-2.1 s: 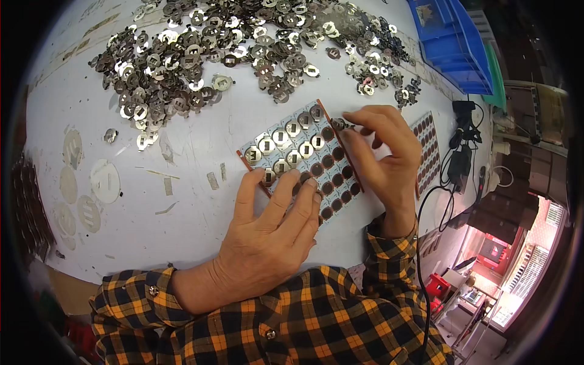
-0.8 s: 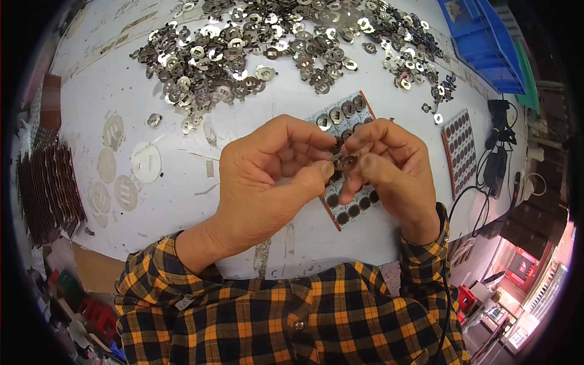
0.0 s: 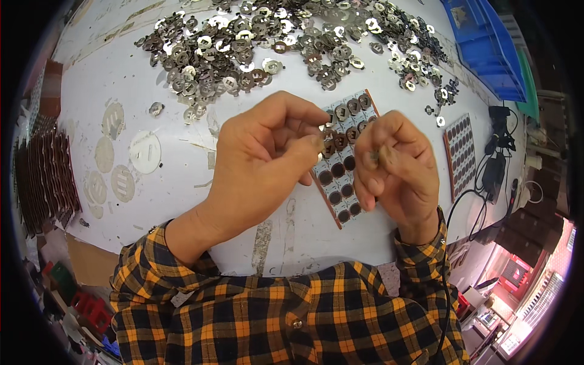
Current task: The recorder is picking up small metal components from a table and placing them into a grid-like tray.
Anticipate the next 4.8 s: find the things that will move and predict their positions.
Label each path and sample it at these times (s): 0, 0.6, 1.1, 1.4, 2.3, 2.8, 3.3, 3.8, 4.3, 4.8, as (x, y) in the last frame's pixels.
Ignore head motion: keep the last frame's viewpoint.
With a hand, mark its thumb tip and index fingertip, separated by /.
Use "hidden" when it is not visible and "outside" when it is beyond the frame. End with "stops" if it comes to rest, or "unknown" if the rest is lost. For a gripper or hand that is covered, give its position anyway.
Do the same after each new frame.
round metal battery clip: (374, 157) (408, 113) (374, 124) (374, 124) (375, 121) (375, 128) stops
round metal battery clip: hidden hidden hidden hidden hidden (354, 182) (348, 169) (329, 175) (330, 177) (325, 180)
left hand: (315, 142)/(326, 121) (318, 179)/(332, 160) (338, 211)/(337, 205) (337, 211)/(338, 204) (340, 204)/(345, 197) (344, 184)/(349, 157) (308, 170)/(334, 135) (302, 161)/(332, 133) (302, 159)/(333, 136) (304, 161)/(333, 139)
right hand: (391, 141)/(372, 133) (408, 119)/(405, 111) (378, 125)/(372, 113) (377, 125)/(375, 118) (380, 131)/(379, 119) (366, 175)/(359, 165) (355, 168)/(354, 158) (349, 174)/(343, 167) (344, 181)/(340, 173) (342, 184)/(331, 175)

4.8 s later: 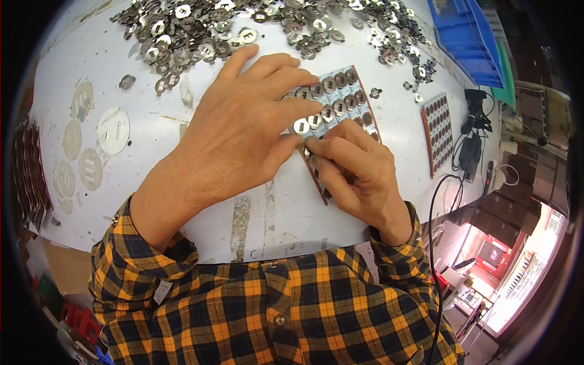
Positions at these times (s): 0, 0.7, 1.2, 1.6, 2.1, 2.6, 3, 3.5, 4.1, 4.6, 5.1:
light blue circuit board panel with round pads: (330, 130) (333, 131) (333, 130) (328, 131) (328, 135) (329, 135) (325, 136) (327, 138) (318, 143) stops
round metal battery clip: (375, 93) (379, 94) (353, 117) (325, 142) (328, 145) (325, 145) (321, 148) (321, 147) (304, 155) stops
left hand: (284, 133)/(315, 109) (287, 134)/(316, 110) (284, 134)/(314, 109) (285, 134)/(314, 108) (289, 138)/(314, 110) (291, 141)/(316, 110) (285, 144)/(314, 114) (288, 142)/(314, 113) (279, 145)/(294, 120) (282, 163)/(292, 124) (285, 159)/(293, 121)
right hand: (323, 157)/(313, 147) (389, 96)/(386, 86) (390, 97)/(389, 92) (343, 142)/(336, 134) (343, 147)/(335, 139) (341, 145)/(335, 139) (330, 154)/(329, 144) (331, 154)/(331, 137) (380, 62)/(355, 49) (390, 96)/(382, 83) (373, 110)/(372, 104)

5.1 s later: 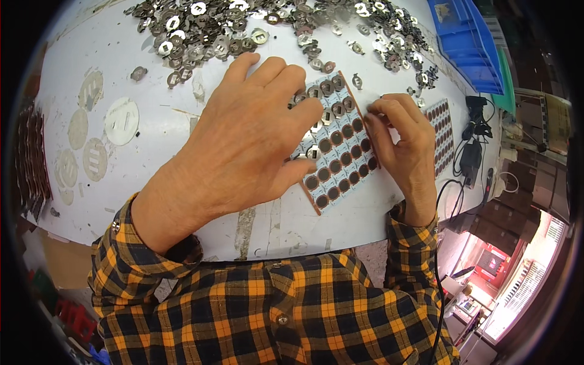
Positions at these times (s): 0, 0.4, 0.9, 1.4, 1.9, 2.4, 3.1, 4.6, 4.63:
round metal battery clip: (369, 115) (343, 146) (331, 148) stops
round metal battery clip: hidden (390, 101) (390, 101) (390, 101) (390, 101) (398, 108) (354, 157) (344, 146) (344, 146)
left hand: (292, 158)/(301, 120) (286, 158)/(302, 119) (289, 161)/(307, 116) (297, 171)/(313, 116) (294, 175)/(313, 117) (293, 175)/(312, 118) (329, 160)/(332, 150) (308, 205)/(326, 124) (308, 204)/(326, 123)
right hand: (377, 114)/(377, 108) (360, 138)/(351, 129) (341, 146)/(333, 137) (341, 149)/(335, 138) (353, 143)/(351, 130) (399, 116)/(399, 109) (367, 157)/(370, 136) (391, 116)/(388, 105) (391, 113)/(388, 102)

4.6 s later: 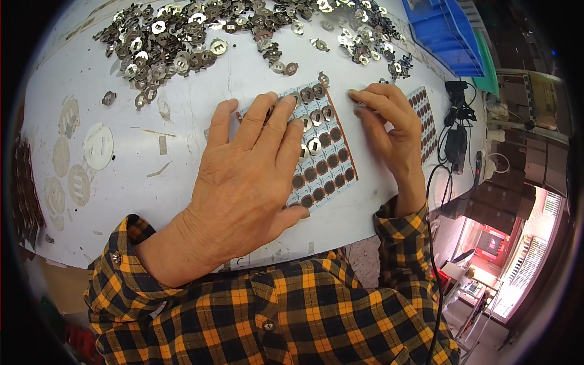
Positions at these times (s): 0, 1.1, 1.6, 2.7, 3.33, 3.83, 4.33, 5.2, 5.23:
round metal battery clip: (356, 99) (329, 138) (325, 140) stops
round metal battery clip: (323, 78) (323, 78) (323, 78) (323, 78) (356, 112) (340, 137) stops
left hand: (287, 209)/(294, 126) (291, 209)/(311, 137) (292, 211)/(307, 140) (292, 210)/(305, 142) (292, 213)/(304, 147) (287, 213)/(306, 144) (289, 213)/(305, 144) (297, 220)/(306, 143) (298, 220)/(306, 143)
right hand: (365, 107)/(360, 97) (339, 140)/(331, 128) (331, 145)/(329, 134) (338, 144)/(333, 127) (364, 117)/(351, 116) (349, 141)/(344, 141) (343, 143)/(340, 137) (346, 141)/(341, 134) (346, 139)/(342, 132)

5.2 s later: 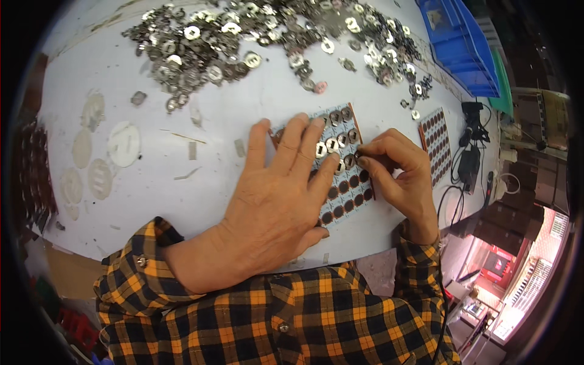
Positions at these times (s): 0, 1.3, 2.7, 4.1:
light blue circuit board panel with round pads: (325, 166) (322, 156) (323, 151) (312, 154)
round metal battery clip: (360, 156) (345, 125) stops
round metal battery clip: hidden hidden (318, 184) (308, 189)
left hand: (315, 231)/(328, 159) (322, 214)/(322, 144) (282, 158)/(312, 107) (297, 152)/(330, 114)
right hand: (366, 157)/(362, 150) (316, 68)/(311, 61) (323, 181)/(319, 171) (314, 200)/(319, 190)

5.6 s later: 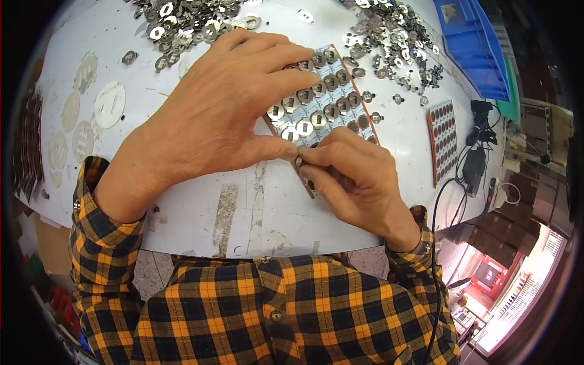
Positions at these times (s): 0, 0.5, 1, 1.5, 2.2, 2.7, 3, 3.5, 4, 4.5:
round metal battery clip: (376, 118) (378, 118) (380, 118) (385, 121) (388, 108) (362, 140) (327, 149) hidden hidden hidden
left hand: (275, 142)/(315, 78) (272, 142)/(317, 81) (269, 144)/(313, 80) (268, 144)/(311, 77) (267, 144)/(312, 77) (274, 138)/(314, 77) (273, 136)/(313, 80) (281, 136)/(317, 81) (305, 146)/(330, 89) (286, 129)/(301, 80)
right hand: (311, 170)/(305, 158) (385, 122)/(384, 112) (393, 115)/(390, 105) (390, 118)/(396, 122) (394, 107)/(393, 102) (364, 138)/(362, 121) (351, 152)/(333, 147) (338, 159)/(324, 158) (351, 150)/(350, 153) (328, 149)/(325, 140)

